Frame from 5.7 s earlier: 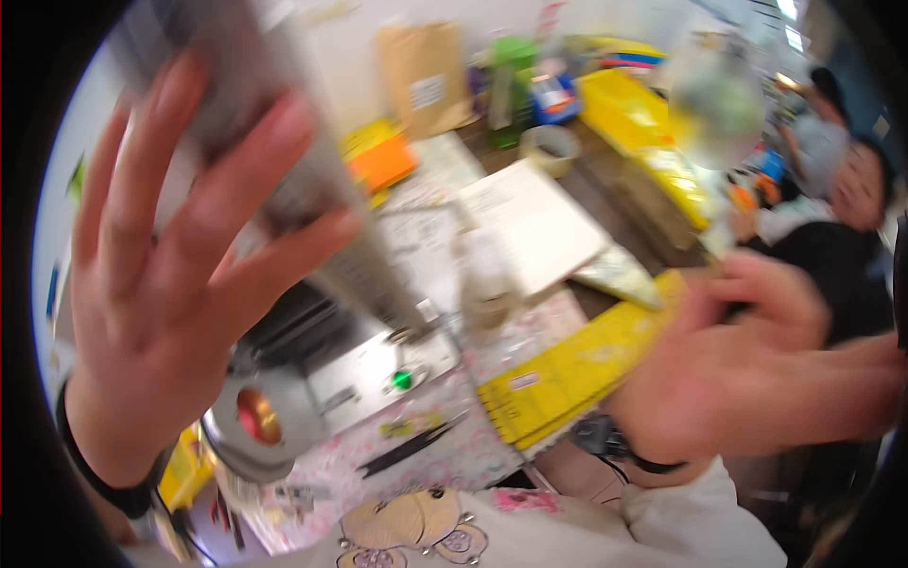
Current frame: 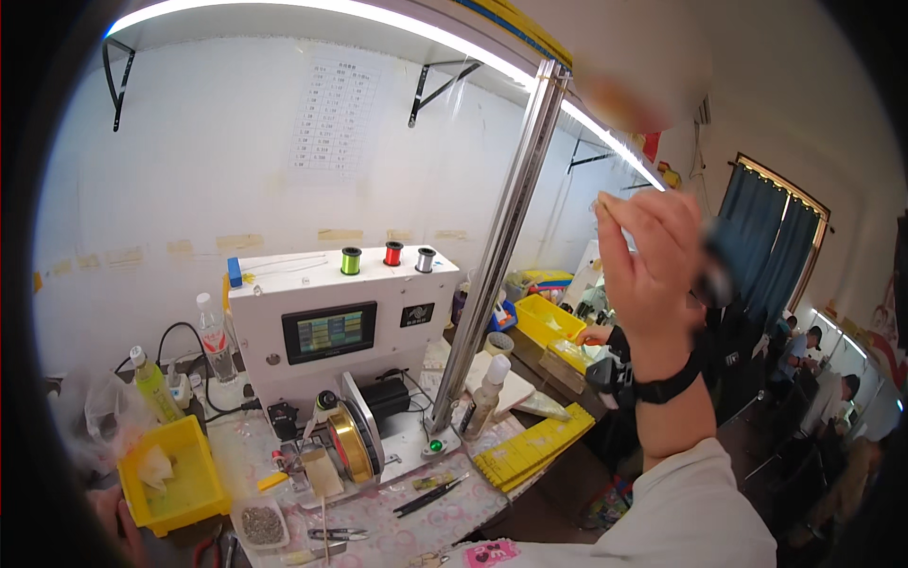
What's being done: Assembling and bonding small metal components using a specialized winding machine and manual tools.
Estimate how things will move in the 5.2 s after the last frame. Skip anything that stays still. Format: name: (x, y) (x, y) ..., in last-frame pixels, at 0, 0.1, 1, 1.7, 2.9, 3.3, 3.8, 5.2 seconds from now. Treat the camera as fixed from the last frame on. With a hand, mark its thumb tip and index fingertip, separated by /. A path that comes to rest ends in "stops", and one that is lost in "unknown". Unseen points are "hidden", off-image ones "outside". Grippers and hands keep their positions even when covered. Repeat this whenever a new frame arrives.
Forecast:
small gold fishing hooks on thin line: (602, 203) (575, 284) (500, 482) (455, 496) (443, 511) (448, 498) (481, 481) (699, 417)
right hand: (596, 218)/(601, 203) (576, 292)/(581, 275) (502, 480)/(500, 470) (478, 494)/(457, 486) (461, 506)/(454, 509) (461, 503)/(453, 501) (473, 493)/(475, 487) (697, 420)/(693, 422)

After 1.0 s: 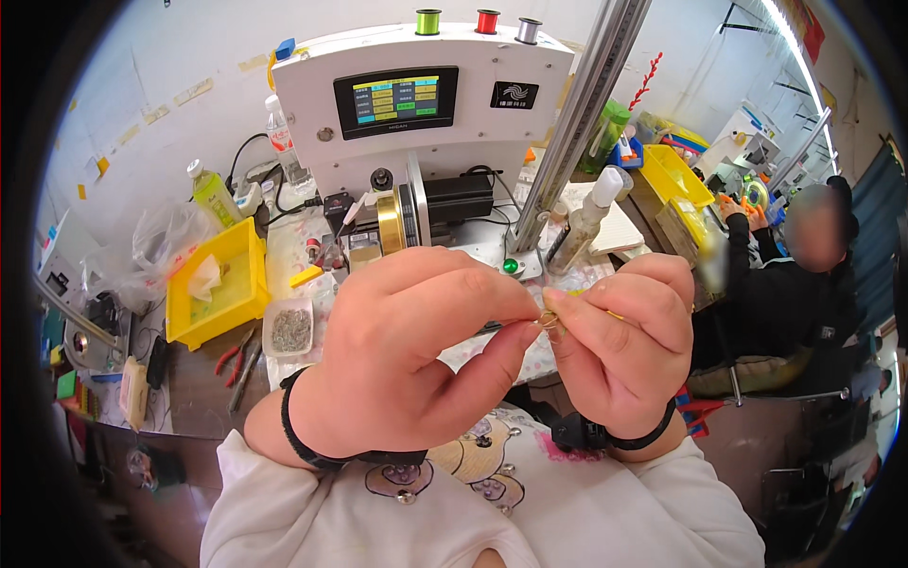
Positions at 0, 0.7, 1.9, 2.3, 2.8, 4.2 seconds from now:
small gold fishing hooks on thin line: (548, 319) (475, 320) (455, 341) (467, 322) (527, 314) (804, 366)
left hand: (493, 331)/(517, 309) (426, 327)/(436, 316) (421, 344)/(424, 337) (433, 338)/(436, 333) (460, 330)/(475, 322) (526, 322)/(533, 309)
right hand: (555, 321)/(552, 297) (516, 333)/(480, 304) (489, 344)/(468, 341) (488, 339)/(468, 328) (511, 329)/(517, 320) (800, 369)/(797, 368)

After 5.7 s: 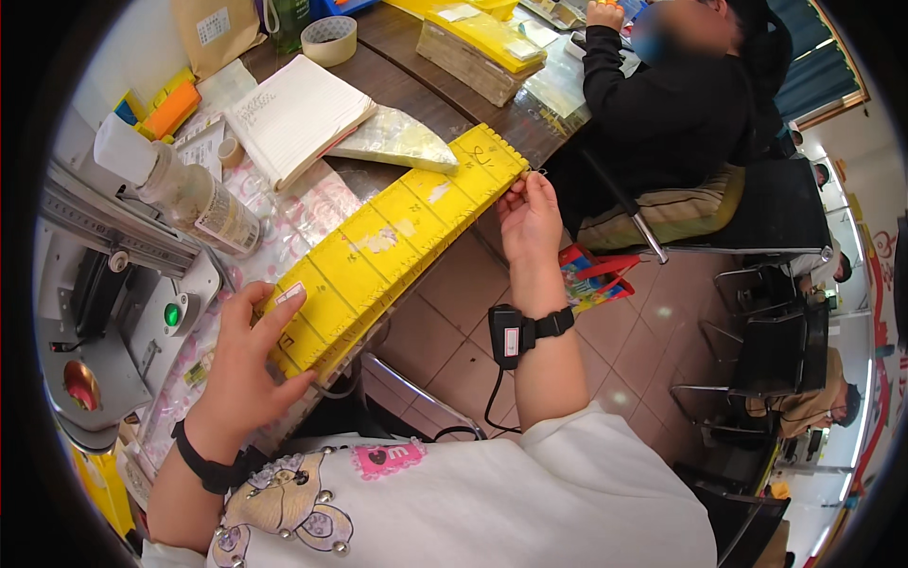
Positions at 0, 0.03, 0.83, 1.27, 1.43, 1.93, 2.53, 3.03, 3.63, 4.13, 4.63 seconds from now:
small gold fishing hooks on thin line: (526, 175) (526, 175) (528, 162) (526, 171) (526, 176) (534, 179) hidden hidden (280, 380) (284, 367) (264, 375)
long yellow notched measuring board: (390, 241) (390, 241) (394, 246) (394, 246) (394, 246) (390, 247) (385, 250) (353, 262) stops
left hand: (303, 377)/(299, 298) (303, 377)/(299, 298) (324, 389)/(310, 304) (323, 391)/(308, 305) (321, 391)/(307, 304) (323, 388)/(308, 304) (328, 383)/(310, 306) (280, 383)/(276, 355) (270, 393)/(259, 382) (276, 379)/(272, 367) (268, 384)/(256, 377)
right hand: (533, 175)/(525, 175) (533, 175)/(525, 174) (529, 165)/(525, 170) (525, 176)/(525, 177) (524, 180)/(523, 181) (534, 184)/(529, 186) (553, 215)/(558, 208) (314, 393)/(313, 394) (287, 395)/(296, 396) (296, 374)/(294, 370) (277, 391)/(285, 394)

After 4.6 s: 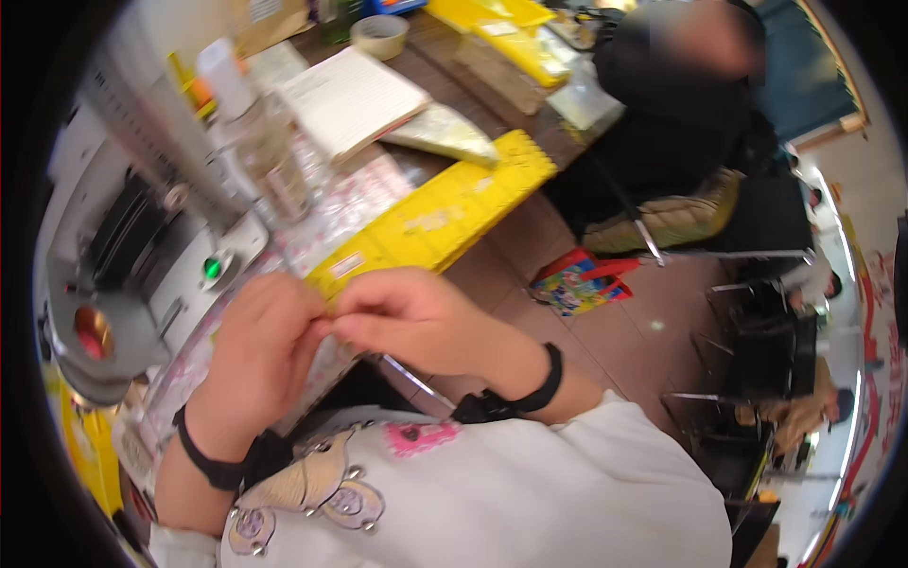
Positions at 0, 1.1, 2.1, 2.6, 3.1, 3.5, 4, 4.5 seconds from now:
small gold fishing hooks on thin line: (326, 319) (352, 336) (526, 202) (555, 181) (550, 169) (548, 170) (548, 175) (540, 188)
long yellow notched measuring board: (433, 220) (433, 220) (433, 220) (441, 232) stops
left hand: (327, 330)/(320, 319) (318, 346)/(313, 336) (292, 350)/(283, 305) (339, 355)/(366, 292) (327, 356)/(364, 295) unknown
right hand: (340, 334)/(344, 340) (364, 341)/(351, 341) (399, 259)/(391, 273) (556, 188)/(551, 195) (551, 170)/(548, 173) (548, 175)/(547, 178) (542, 180)/(545, 184) (544, 186)/(542, 187)

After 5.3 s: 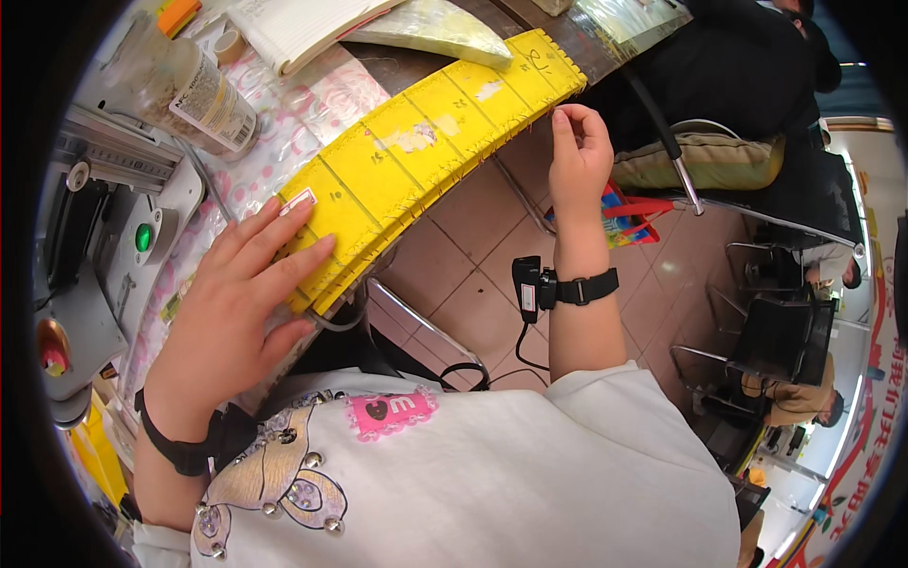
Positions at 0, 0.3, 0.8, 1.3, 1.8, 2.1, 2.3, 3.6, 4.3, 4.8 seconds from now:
long yellow notched measuring board: (423, 149) (419, 149) (420, 149) (427, 140) (419, 152) (396, 160) stops
left hand: (288, 331)/(321, 246) (292, 329)/(320, 247) (296, 327)/(322, 247) (298, 329)/(324, 248) (300, 322)/(325, 241) (244, 371)/(173, 198) unknown
right hand: (553, 114)/(556, 113) (558, 106)/(554, 105) (560, 104)/(555, 104) (558, 102)/(561, 103) (699, 106)/(694, 105) unknown

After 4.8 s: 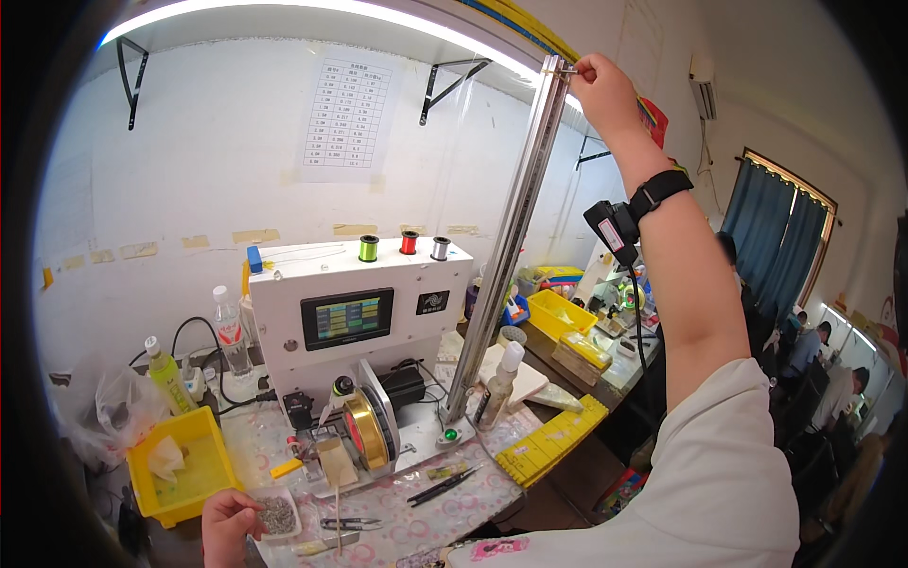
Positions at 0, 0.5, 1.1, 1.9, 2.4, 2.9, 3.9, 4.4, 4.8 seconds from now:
left hand: (245, 506)/(251, 508) (246, 508)/(252, 509) (247, 513)/(252, 512) (255, 524)/(253, 519) (270, 512)/(272, 506) (266, 512)/(267, 510) (252, 493)/(252, 490) (194, 478)/(197, 477) (97, 446)/(101, 443)
right hand: (575, 74)/(578, 71) (575, 75)/(582, 66) (573, 101)/(592, 88) (572, 388)/(576, 377) (586, 444)/(585, 430) (341, 461)/(331, 446) (259, 485)/(261, 483) (298, 431)/(294, 425) (346, 406)/(346, 409)

